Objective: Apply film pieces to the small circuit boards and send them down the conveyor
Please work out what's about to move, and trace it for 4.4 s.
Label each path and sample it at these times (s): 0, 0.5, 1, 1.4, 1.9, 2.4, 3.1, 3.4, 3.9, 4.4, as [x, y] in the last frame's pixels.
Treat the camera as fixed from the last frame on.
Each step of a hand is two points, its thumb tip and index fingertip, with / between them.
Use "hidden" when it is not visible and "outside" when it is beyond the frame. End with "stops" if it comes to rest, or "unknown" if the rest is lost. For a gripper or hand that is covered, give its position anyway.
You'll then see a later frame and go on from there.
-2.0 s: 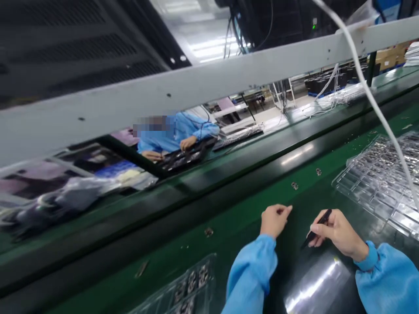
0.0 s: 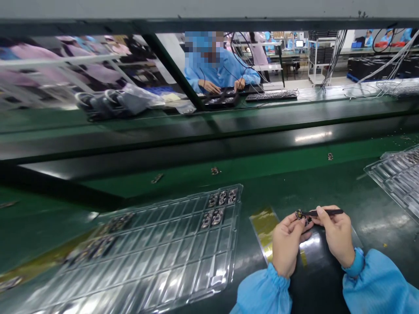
black tweezers: [324, 212] [324, 212] [325, 216] [334, 212] [336, 206] [332, 208] [330, 210] [329, 208] [328, 206] [325, 208]
small circuit board: [303, 216] [303, 216] [299, 218] [274, 170] [291, 192] [299, 204] [302, 211] stops
left hand: [308, 219]/[304, 214] [307, 218]/[304, 214] [299, 217]/[300, 215] [275, 168]/[275, 170] [296, 195]/[292, 191] [306, 209]/[303, 202] [309, 216]/[305, 207] [308, 217]/[304, 208] stops
right hand: [319, 208]/[318, 212] [319, 209]/[317, 212] [321, 213]/[318, 212] [326, 212]/[323, 208] [330, 204]/[325, 203] [325, 209]/[320, 203] [323, 208]/[318, 207] [322, 205]/[319, 207] [323, 203]/[321, 206] [318, 208]/[317, 207]

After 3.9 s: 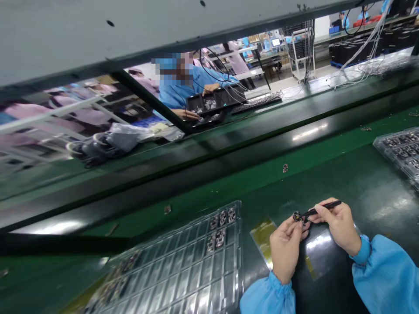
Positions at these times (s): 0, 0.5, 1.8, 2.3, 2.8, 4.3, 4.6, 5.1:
black tweezers: [322, 208] [319, 211] [319, 210] [319, 211] [319, 212] [334, 201] [331, 210] [313, 232]
small circuit board: [299, 218] [299, 217] [301, 219] [301, 218] [301, 220] [263, 167] stops
small circuit board: [285, 167] [285, 167] [285, 167] [285, 167] [285, 167] [234, 182] [234, 197] hidden
left hand: [304, 222]/[300, 214] [302, 221]/[300, 215] [305, 222]/[299, 216] [304, 222]/[300, 216] [299, 220]/[300, 218] [239, 176]/[239, 178] [234, 196]/[239, 196] [314, 302]/[320, 301]
right hand: [316, 206]/[316, 208] [311, 213]/[311, 211] [313, 207]/[314, 210] [312, 208]/[314, 211] [311, 211]/[311, 213] [326, 197]/[321, 200] [324, 210]/[324, 209] [305, 238]/[310, 234]

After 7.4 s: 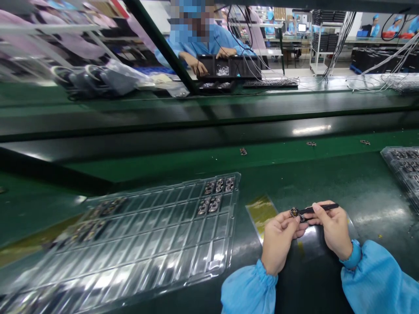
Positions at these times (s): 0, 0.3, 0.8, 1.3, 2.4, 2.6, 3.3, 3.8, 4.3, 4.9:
black tweezers: [319, 208] [319, 209] [332, 205] [328, 202] [315, 218] [317, 213] [340, 195] [339, 191] [321, 208] [319, 209]
small circuit board: [297, 215] [296, 215] [288, 191] [187, 160] stops
small circuit board: [311, 143] [311, 143] [311, 143] [311, 143] [311, 143] [311, 143] [285, 143] [299, 198] [297, 210] [294, 208]
tiny yellow film piece: hidden hidden hidden hidden [299, 242] [300, 232] hidden hidden hidden [294, 214]
left hand: [303, 217]/[301, 213] [300, 215]/[299, 216] [285, 188]/[284, 191] [277, 191]/[274, 187] [303, 268]/[305, 249] [298, 268]/[302, 249] [282, 140]/[281, 140] [291, 204]/[286, 204] [299, 215]/[292, 209] [298, 215]/[292, 209]
right hand: [314, 205]/[314, 207] [313, 207]/[312, 208] [324, 206]/[321, 201] [324, 203]/[320, 206] [308, 215]/[311, 218] [311, 209]/[314, 212] [336, 190]/[333, 197] [338, 188]/[332, 191] [317, 202]/[315, 206] [314, 204]/[314, 209]

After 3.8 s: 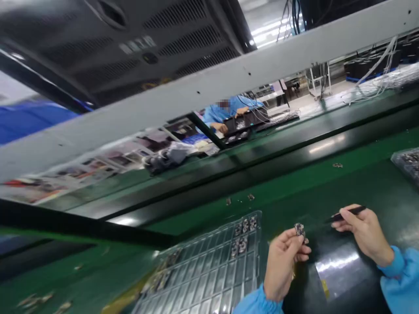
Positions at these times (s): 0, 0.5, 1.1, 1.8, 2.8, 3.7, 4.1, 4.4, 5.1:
black tweezers: [346, 214] [334, 234] [332, 235] [331, 236] [344, 236] [329, 254] [329, 253] [331, 241] [347, 219]
small circuit board: [301, 232] [305, 242] [301, 240] [301, 239] [269, 201] [244, 199] stops
small circuit board: [337, 165] [337, 165] [337, 165] [337, 165] [337, 165] [337, 165] [337, 165] [337, 165] [293, 177]
left hand: [304, 235]/[301, 234] [315, 244]/[310, 237] [314, 244]/[309, 238] [313, 242]/[309, 239] [278, 202]/[275, 201] [336, 311]/[332, 284] [335, 309]/[333, 282] [330, 311]/[330, 283] [292, 175]/[291, 174]
right hand: [342, 212]/[341, 214] [328, 229]/[329, 232] [325, 231]/[328, 235] [325, 231]/[327, 236] [336, 236]/[332, 228] [322, 256]/[325, 256] [321, 254]/[327, 255] [324, 237]/[330, 240] [342, 213]/[343, 220]

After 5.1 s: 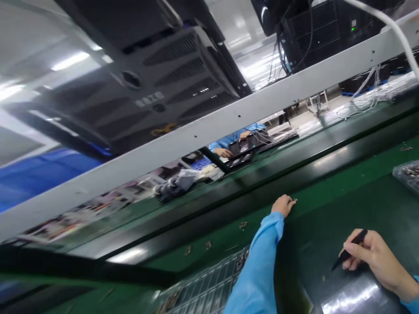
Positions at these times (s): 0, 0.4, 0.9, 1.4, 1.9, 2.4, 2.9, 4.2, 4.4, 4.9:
black tweezers: [350, 249] [351, 242] [354, 247] [350, 261] [349, 261] [348, 262] [349, 274] [341, 293] [335, 297] [336, 297]
small circuit board: [293, 201] [286, 202] [322, 272] [317, 273] [316, 271] [315, 273] [315, 274] [270, 214] stops
left hand: [293, 197]/[292, 195] [289, 200]/[289, 200] [332, 272]/[328, 264] [328, 273]/[322, 261] [329, 272]/[322, 262] [327, 271]/[321, 265] [327, 272]/[322, 266] outside outside outside
right hand: [342, 244]/[345, 251] [347, 238]/[348, 242] [349, 242]/[352, 242] [342, 256]/[346, 257] [340, 257]/[344, 258] [339, 259]/[344, 260] [342, 277]/[335, 271] [332, 295]/[337, 295] [327, 303]/[332, 301] [326, 301]/[335, 298]

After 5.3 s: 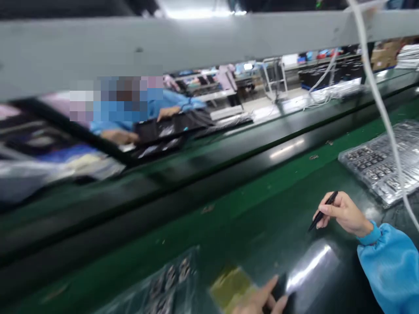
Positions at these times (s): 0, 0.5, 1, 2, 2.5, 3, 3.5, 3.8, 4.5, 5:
black tweezers: [323, 211] [347, 187] [355, 184] [314, 244] [312, 244] [313, 245] [326, 241] [323, 244] [292, 283] [292, 284]
small circuit board: [314, 157] [311, 153] [306, 169] [276, 263] [275, 264] [275, 266] [267, 267] [213, 211] [195, 224] [195, 224]
right hand: [319, 209]/[321, 212] [344, 183]/[343, 188] [351, 180]/[346, 187] [306, 239]/[309, 241] [306, 240]/[309, 241] [307, 241]/[308, 244] [321, 242]/[315, 234] [314, 247]/[311, 237] [283, 291]/[288, 290] [282, 290]/[289, 289]

